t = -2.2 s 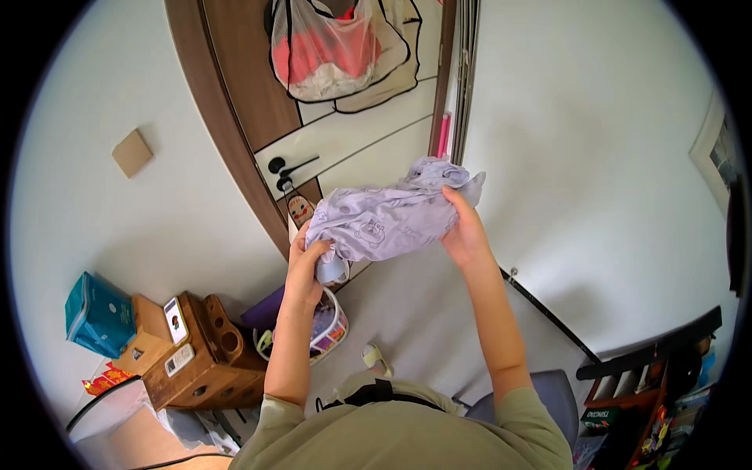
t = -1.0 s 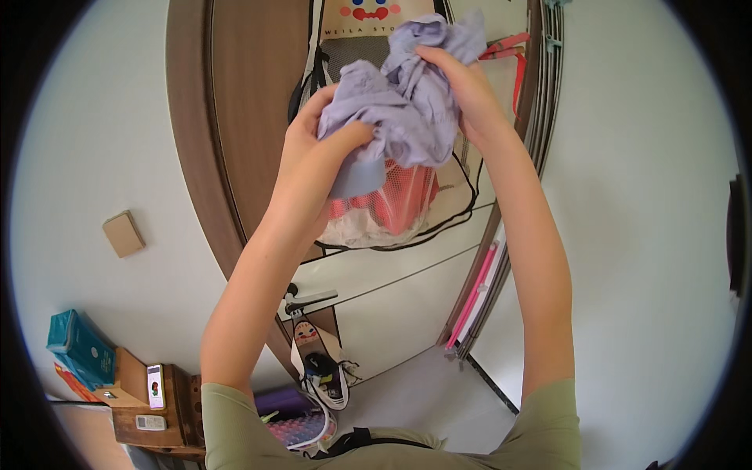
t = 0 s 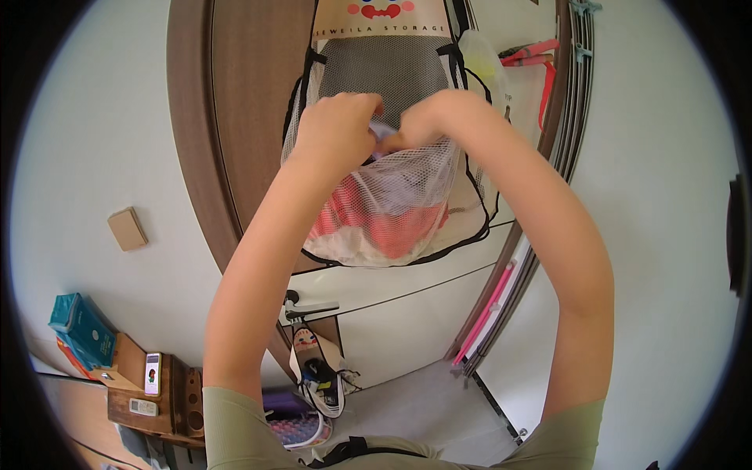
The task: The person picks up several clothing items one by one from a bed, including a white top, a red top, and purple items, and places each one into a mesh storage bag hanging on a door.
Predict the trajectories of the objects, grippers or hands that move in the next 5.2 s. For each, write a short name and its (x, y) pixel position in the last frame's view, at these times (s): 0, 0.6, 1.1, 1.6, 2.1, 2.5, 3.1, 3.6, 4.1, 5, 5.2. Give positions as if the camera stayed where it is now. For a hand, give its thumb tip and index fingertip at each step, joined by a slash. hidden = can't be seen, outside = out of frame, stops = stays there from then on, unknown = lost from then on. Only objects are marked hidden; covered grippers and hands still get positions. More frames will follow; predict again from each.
lavender printed garment: (394, 168) (399, 185) (399, 185) (399, 185) (399, 185) (399, 185) hidden hidden hidden hidden hidden
left hand: (362, 130)/(373, 111) (344, 136)/(356, 119) (369, 240)/(375, 215) (348, 290)/(343, 267) (299, 354)/(291, 340) (236, 448)/(224, 437) outside unknown
right hand: (390, 156)/(410, 139) (410, 135)/(414, 135) (429, 212)/(423, 204) (377, 271)/(372, 250) (321, 341)/(310, 329) (247, 434)/(236, 425) outside unknown

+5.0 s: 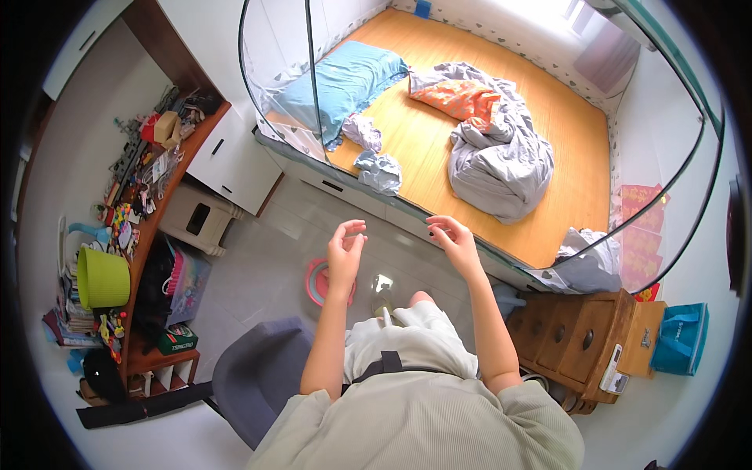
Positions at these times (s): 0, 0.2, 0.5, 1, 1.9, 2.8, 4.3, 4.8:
light blue garment: (378, 172) (378, 172) (378, 172) (378, 172) (379, 170) (381, 160) (471, 192) (524, 296)
left hand: (360, 236)/(362, 222) (356, 234)/(357, 223) (364, 222)/(364, 213) (386, 200)/(386, 195) (376, 185)/(366, 176) (384, 177)/(382, 173) (449, 167)/(455, 176) (513, 277)/(514, 275)
right hand: (434, 229)/(430, 222) (418, 220)/(413, 213) (415, 203)/(410, 197) (418, 189)/(417, 187) (391, 189)/(398, 177) (394, 160)/(390, 159) (493, 214)/(491, 216) (533, 327)/(524, 315)

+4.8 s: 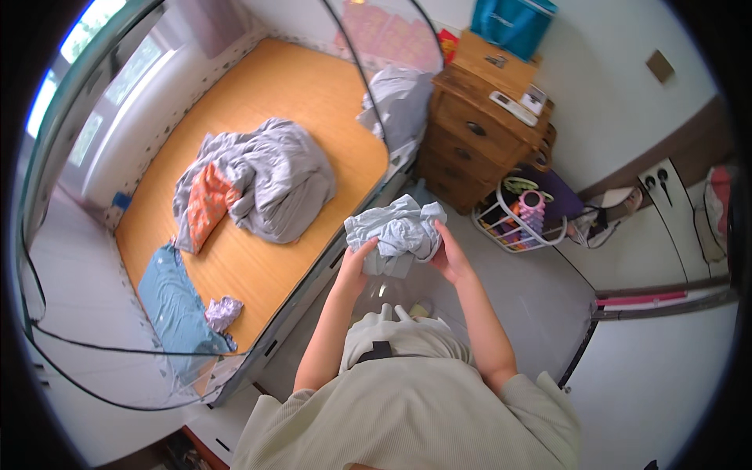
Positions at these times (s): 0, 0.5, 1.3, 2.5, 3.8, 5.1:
light blue garment: (397, 234) (503, 242) (577, 234) (660, 284) hidden hidden
left hand: (375, 239)/(375, 230) (477, 239)/(476, 229) (560, 216)/(560, 218) (655, 266)/(651, 261) unknown
right hand: (436, 221)/(422, 223) (527, 248)/(516, 242) (583, 269)/(575, 258) (657, 313)/(654, 301) unknown

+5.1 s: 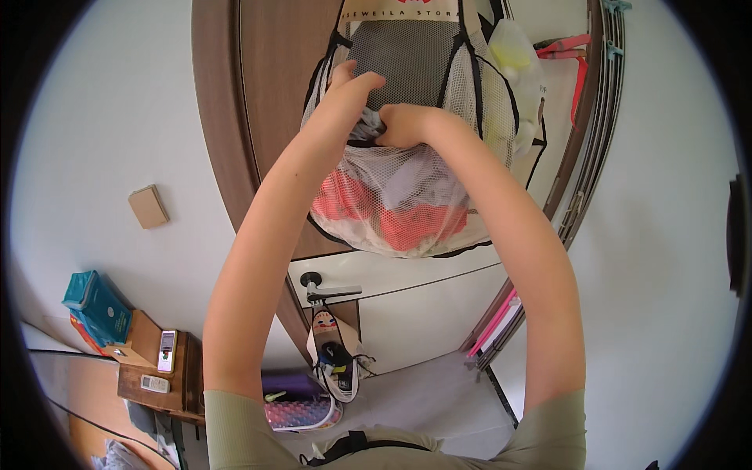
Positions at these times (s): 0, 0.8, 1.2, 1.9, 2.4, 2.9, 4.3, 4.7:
light blue garment: (368, 125) (393, 119) (393, 119) (393, 119) hidden hidden hidden hidden
left hand: (388, 75)/(354, 63) (394, 168)/(402, 153) (344, 244)/(347, 230) (247, 391)/(244, 382) outside unknown
right hand: (376, 149)/(385, 129) (470, 162)/(465, 157) (424, 221)/(423, 212) (295, 366)/(288, 361) outside outside unknown

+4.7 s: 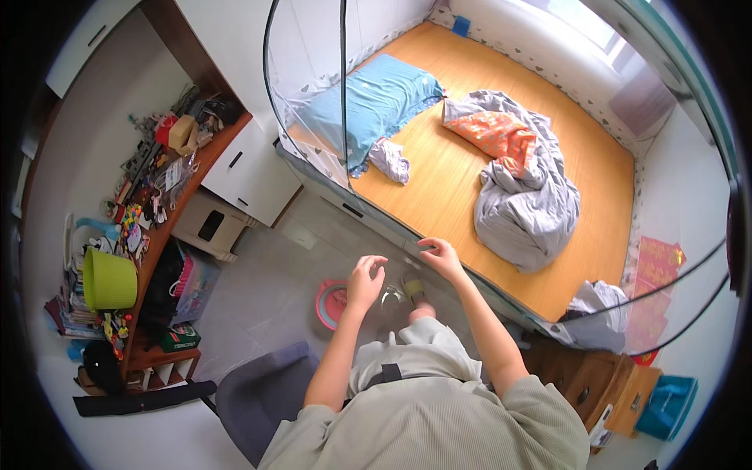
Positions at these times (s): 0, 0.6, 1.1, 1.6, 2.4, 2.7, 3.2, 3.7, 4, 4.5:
pale lilac garment: (390, 161) (390, 161) (390, 161) (390, 170) (400, 194) (399, 196) (377, 219) (353, 308) (343, 370) (323, 435)
left hand: (381, 269)/(384, 261) (394, 220)/(394, 215) (398, 209)/(387, 202) (394, 192)/(385, 197) (397, 208)/(401, 207) (398, 214)/(403, 213) (360, 252)/(366, 245) (335, 332)/(340, 316) (334, 391)/(331, 375) (346, 452)/(327, 450)
right hand: (422, 256)/(420, 245) (406, 217)/(406, 213) (399, 191)/(403, 175) (395, 203)/(398, 200) (417, 191)/(406, 199) (408, 188)/(396, 195) (387, 206)/(382, 208) (358, 293)/(349, 294) (341, 356)/(331, 357) (306, 398)/(299, 399)

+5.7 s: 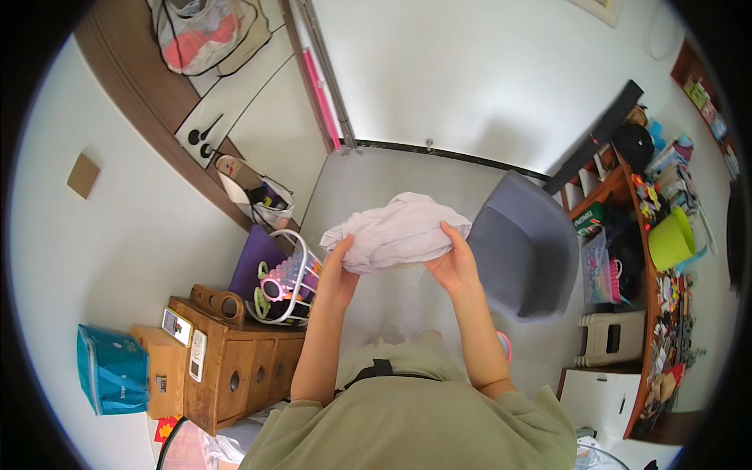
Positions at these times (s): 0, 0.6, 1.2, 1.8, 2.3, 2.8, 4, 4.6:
pale lilac garment: (396, 234) (350, 152) (305, 92) (241, 43) outside (194, 1) (218, 3) (218, 3)
left hand: (350, 237)/(356, 225) (311, 164)/(320, 158) (268, 106)/(274, 102) (216, 46)/(218, 46) outside (190, 9)/(185, 4) (205, 12)/(204, 7) (212, 55)/(208, 50)
right hand: (444, 224)/(431, 213) (386, 128)/(373, 129) (337, 67)/(325, 74) (264, 22)/(261, 21) outside outside outside (227, 35)/(223, 34)

